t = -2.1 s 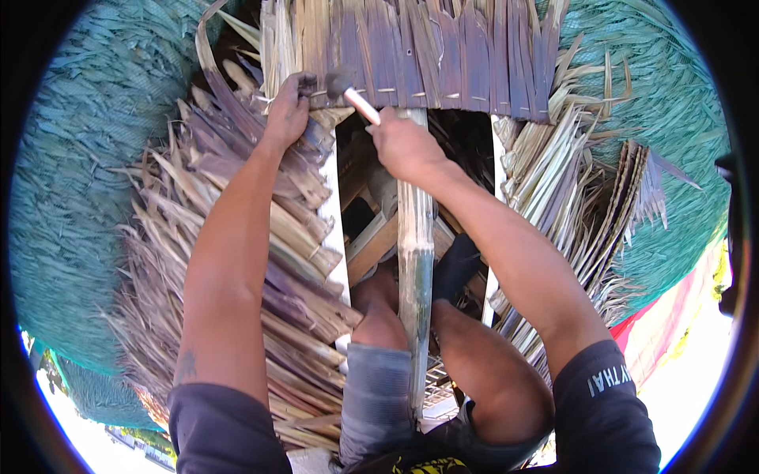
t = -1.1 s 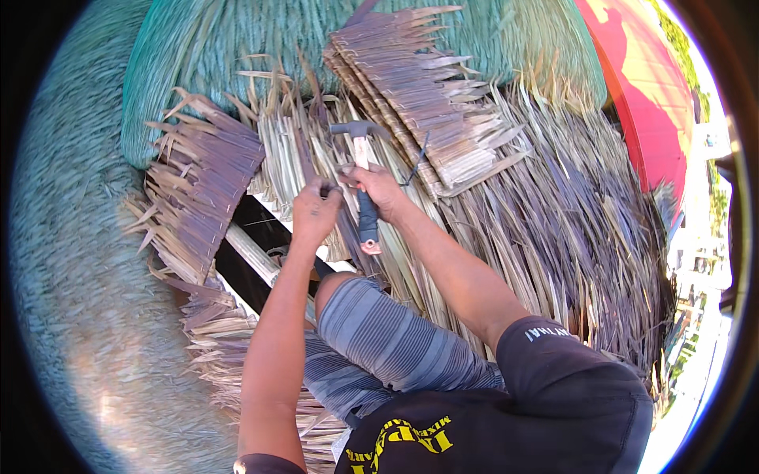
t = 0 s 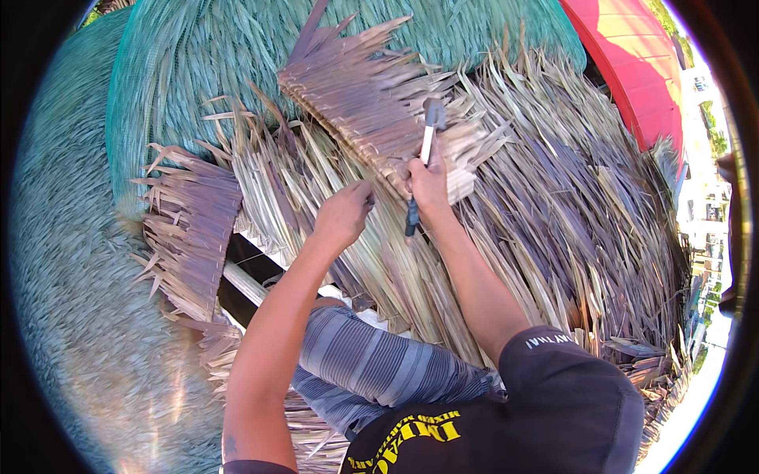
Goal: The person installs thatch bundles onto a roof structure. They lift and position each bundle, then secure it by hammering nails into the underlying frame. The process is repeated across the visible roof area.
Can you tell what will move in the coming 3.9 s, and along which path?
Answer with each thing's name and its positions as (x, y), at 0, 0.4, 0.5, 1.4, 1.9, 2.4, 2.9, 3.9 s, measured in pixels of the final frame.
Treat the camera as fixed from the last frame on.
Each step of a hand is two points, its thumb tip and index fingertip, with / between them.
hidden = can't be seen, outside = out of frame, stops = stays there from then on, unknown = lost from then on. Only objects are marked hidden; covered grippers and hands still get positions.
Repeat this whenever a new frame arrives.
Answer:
claw hammer: (425, 160) (525, 139) (533, 123) (434, 209) (255, 344) (227, 213) (260, 197) (246, 211)
purple-brown thatch panel with pale end: (379, 113) (388, 130) (387, 129) (400, 118) (104, 208) (181, 263) (211, 251) (208, 247)
stack of thatch panels: (362, 128) (368, 144) (367, 146) (356, 115) stops
left hand: (369, 207)/(367, 198) (393, 216)/(391, 204) (391, 213)/(388, 204) (360, 209)/(366, 190) (113, 298)/(107, 294) (188, 321)/(187, 322) (228, 294)/(227, 295) (242, 233)/(239, 231)
right hand: (410, 162)/(413, 153) (507, 140)/(511, 134) (520, 133)/(526, 128) (450, 224)/(459, 205) (266, 329)/(231, 321) (209, 218)/(217, 209) (248, 213)/(258, 193) (254, 222)/(255, 210)

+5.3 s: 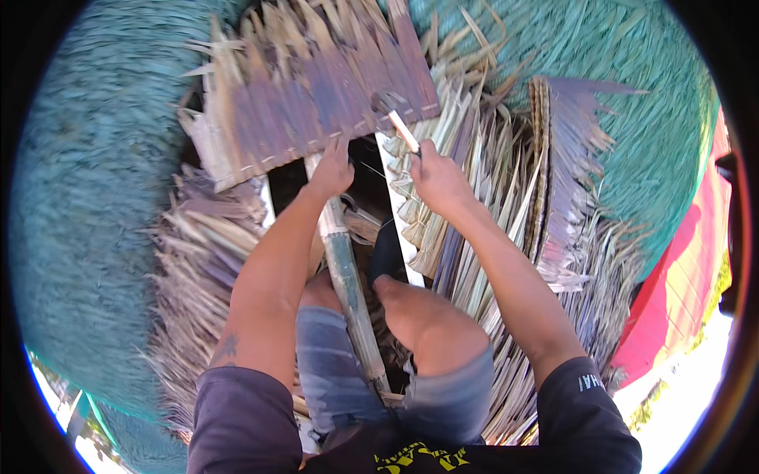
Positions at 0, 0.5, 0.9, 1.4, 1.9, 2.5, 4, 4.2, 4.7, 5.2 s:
claw hammer: (403, 130) (293, 425) (298, 451) (299, 434) (298, 440) outside (274, 172) (283, 166) (310, 181) (318, 184)
purple-brown thatch panel with pale end: (314, 101) (314, 101) (314, 101) (314, 101) (314, 101) (314, 101) (294, 120) (290, 120) (289, 116) (305, 104)
small metal nails: hidden hidden hidden hidden hidden outside (255, 166) (253, 166) (213, 123) (219, 142)
left hand: (344, 164)/(347, 132) (242, 420)/(235, 403) (323, 443)/(315, 433) (323, 433)/(316, 421) (321, 453)/(315, 445) outside (258, 169)/(255, 164) (251, 170)/(248, 163) (211, 133)/(210, 129) (222, 145)/(220, 144)
right hand: (413, 163)/(425, 159) (301, 441)/(305, 417) (306, 461)/(312, 444) (300, 443)/(308, 430) (296, 448)/(308, 438) (299, 467)/outside (275, 180)/(290, 181) (281, 180)/(296, 180) (301, 179)/(312, 193) (309, 183)/(322, 201)

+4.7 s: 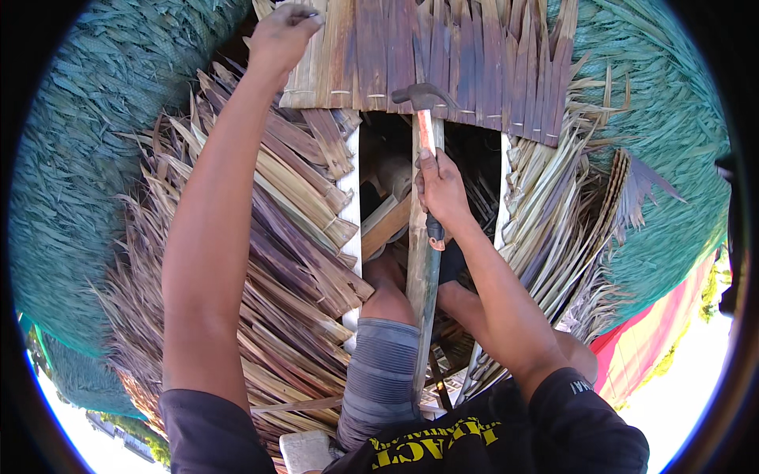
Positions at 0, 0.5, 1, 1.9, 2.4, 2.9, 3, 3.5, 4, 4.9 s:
claw hammer: (428, 154) (433, 162) (422, 152) (390, 126) (385, 120) (370, 121) (381, 127) (472, 151) (482, 169) (470, 165)
purple-brown thatch panel with pale end: (425, 62) (436, 57) (424, 71) (423, 70) (420, 68) (423, 68) (419, 69) (437, 71) (437, 71) (443, 72)
small metal nails: (314, 18) (295, 47) (286, 99) (343, 104) hidden hidden hidden (445, 155) (464, 170) hidden
left hand: (307, 29)/(302, 24) (299, 53)/(295, 51) (293, 100)/(288, 98) (345, 107)/(343, 99) (332, 103)/(340, 82) (325, 104)/(336, 69) (325, 104)/(334, 68) (437, 154)/(433, 142) (459, 176)/(461, 162) (421, 110)/(421, 102)
right hand: (422, 149)/(420, 169) (427, 157)/(424, 181) (417, 150)/(419, 172) (390, 145)/(404, 151) (384, 147)/(400, 150) (377, 147)/(393, 148) (378, 145)/(394, 149) (485, 125)/(476, 141) (493, 148)/(482, 157) (466, 162)/(465, 179)

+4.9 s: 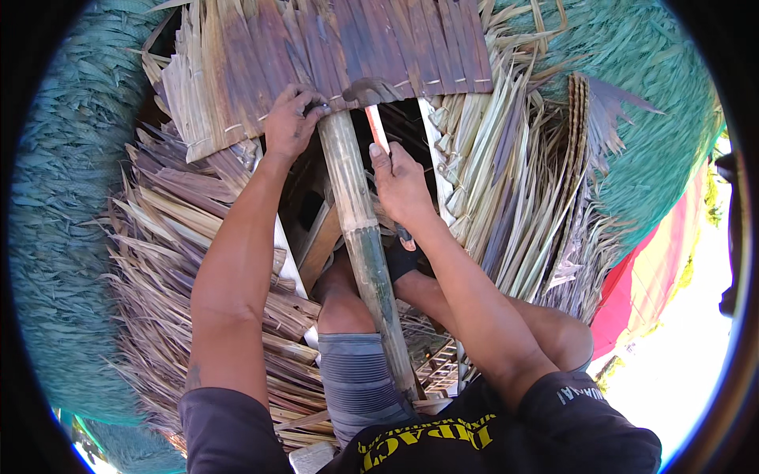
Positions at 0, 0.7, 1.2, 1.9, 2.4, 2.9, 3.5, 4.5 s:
claw hammer: (382, 148) (370, 133) (359, 136) (609, 236) (553, 269) (521, 281) (540, 284) (551, 186)
purple-brown thatch panel with pale end: (332, 59) (325, 61) (326, 58) (368, 22) (368, 22) (368, 22) (368, 22) hidden
purple-brown thatch panel with pointed leaves: (599, 154) (599, 154) (599, 154) (599, 154) (599, 154) (598, 222) (613, 240) (354, 20)
small metal nails: hidden hidden hidden (606, 243) (572, 263) hidden hidden hidden
left hand: (321, 108)/(319, 99) (315, 105)/(318, 93) (302, 105)/(309, 82) (603, 252)/(612, 241) (589, 276)/(589, 272) (590, 269)/(587, 259) (571, 281)/(573, 276) (219, 112)/(207, 101)
right hand: (373, 148)/(383, 164) (361, 145)/(375, 149) (357, 145)/(371, 150) (620, 209)/(620, 227) (564, 257)/(563, 252) (535, 268)/(529, 273) (556, 267)/(550, 272) (556, 157)/(550, 165)

